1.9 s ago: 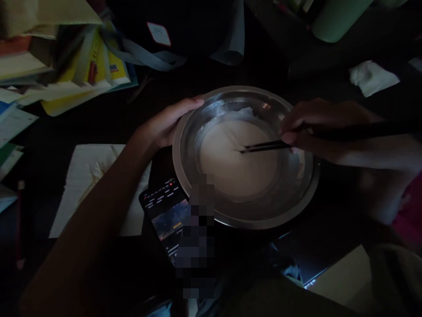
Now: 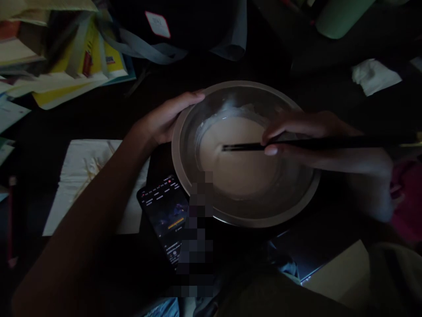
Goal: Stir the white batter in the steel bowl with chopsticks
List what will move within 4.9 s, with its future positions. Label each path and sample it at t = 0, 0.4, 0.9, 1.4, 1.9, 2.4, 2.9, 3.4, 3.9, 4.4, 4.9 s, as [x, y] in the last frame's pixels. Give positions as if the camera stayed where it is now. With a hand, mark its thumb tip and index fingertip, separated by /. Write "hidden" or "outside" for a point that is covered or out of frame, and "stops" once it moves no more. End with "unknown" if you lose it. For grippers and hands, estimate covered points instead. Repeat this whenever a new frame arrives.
pair of black chopsticks: [323, 144] [331, 143] [340, 138] [344, 140] [380, 120] [377, 122] [366, 131] [355, 134] [351, 132] [345, 131] [343, 132]
right hand: [270, 152]/[267, 148] [287, 155]/[286, 160] [290, 146]/[290, 152] [296, 152]/[291, 156] [290, 142]/[288, 147] [294, 139]/[291, 144] [291, 139]/[290, 145] [286, 140]/[287, 145] [284, 136]/[284, 140] [281, 133]/[280, 140] [280, 135]/[280, 139]

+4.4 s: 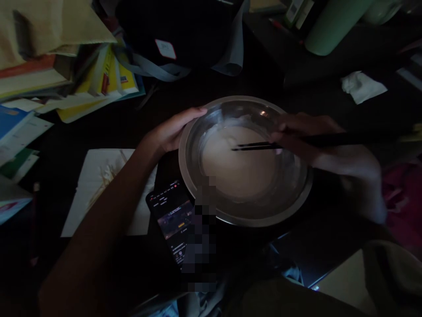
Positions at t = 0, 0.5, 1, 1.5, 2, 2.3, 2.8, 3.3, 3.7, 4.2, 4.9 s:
pair of black chopsticks: [328, 140] [326, 141] [325, 151] [324, 152] [320, 158] [334, 146] [328, 151] [334, 148] [333, 144] [333, 146] [320, 152]
right hand: [275, 142]/[275, 147] [274, 144]/[275, 147] [270, 153]/[268, 152] [265, 152]/[263, 151] [264, 161]/[262, 158] [278, 159]/[279, 163] [276, 164]/[277, 167] [280, 161]/[283, 166] [280, 150]/[282, 156] [279, 155]/[281, 159] [267, 152]/[264, 149]

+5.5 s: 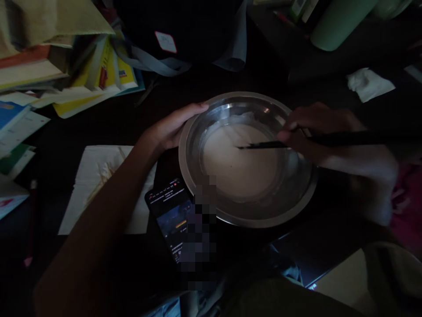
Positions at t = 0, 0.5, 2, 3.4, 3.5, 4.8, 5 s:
pair of black chopsticks: [333, 140] [329, 140] [319, 154] [323, 158] [318, 159] [331, 139] [319, 150]
right hand: [283, 140]/[282, 145] [279, 137]/[282, 146] [268, 148]/[270, 148] [274, 166]/[279, 170] [268, 164]/[270, 164] [290, 138]/[294, 155] [272, 160]/[275, 161]

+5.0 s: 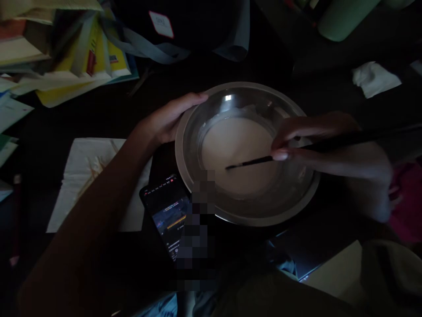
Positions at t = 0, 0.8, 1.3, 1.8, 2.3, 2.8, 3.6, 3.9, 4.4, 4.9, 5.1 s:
pair of black chopsticks: [326, 145] [345, 126] [344, 125] [340, 130] [336, 135] [329, 128] [323, 144] [328, 128] [326, 132] [328, 129] [324, 141]
right hand: [275, 155]/[277, 157] [297, 138]/[297, 141] [301, 130]/[297, 138] unknown

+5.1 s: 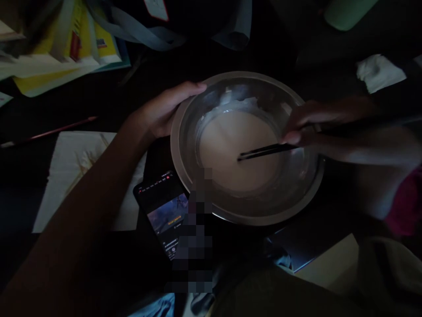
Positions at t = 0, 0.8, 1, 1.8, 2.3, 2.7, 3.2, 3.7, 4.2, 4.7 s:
pair of black chopsticks: [333, 136] [332, 131] [338, 135] [328, 141] [326, 126] [321, 148] [323, 149] [328, 143] [325, 135] [327, 120]
right hand: [286, 144]/[282, 146] [287, 135]/[284, 138] [298, 133]/[294, 141] [282, 143]/[278, 148] [286, 127]/[281, 133] [279, 155]/[271, 153] [284, 156]/[276, 158] [289, 149]/[289, 158] [287, 135]/[286, 142] [285, 121]/[285, 130]

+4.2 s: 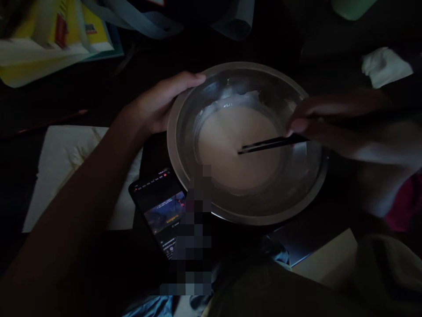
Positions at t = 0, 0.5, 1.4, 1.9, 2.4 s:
pair of black chopsticks: [333, 130] [335, 114] [342, 114] [339, 116] [343, 114]
right hand: [292, 131]/[289, 138] [290, 116]/[289, 126] [307, 110]/[302, 125] [305, 116]/[299, 129] [313, 109]/[307, 122]

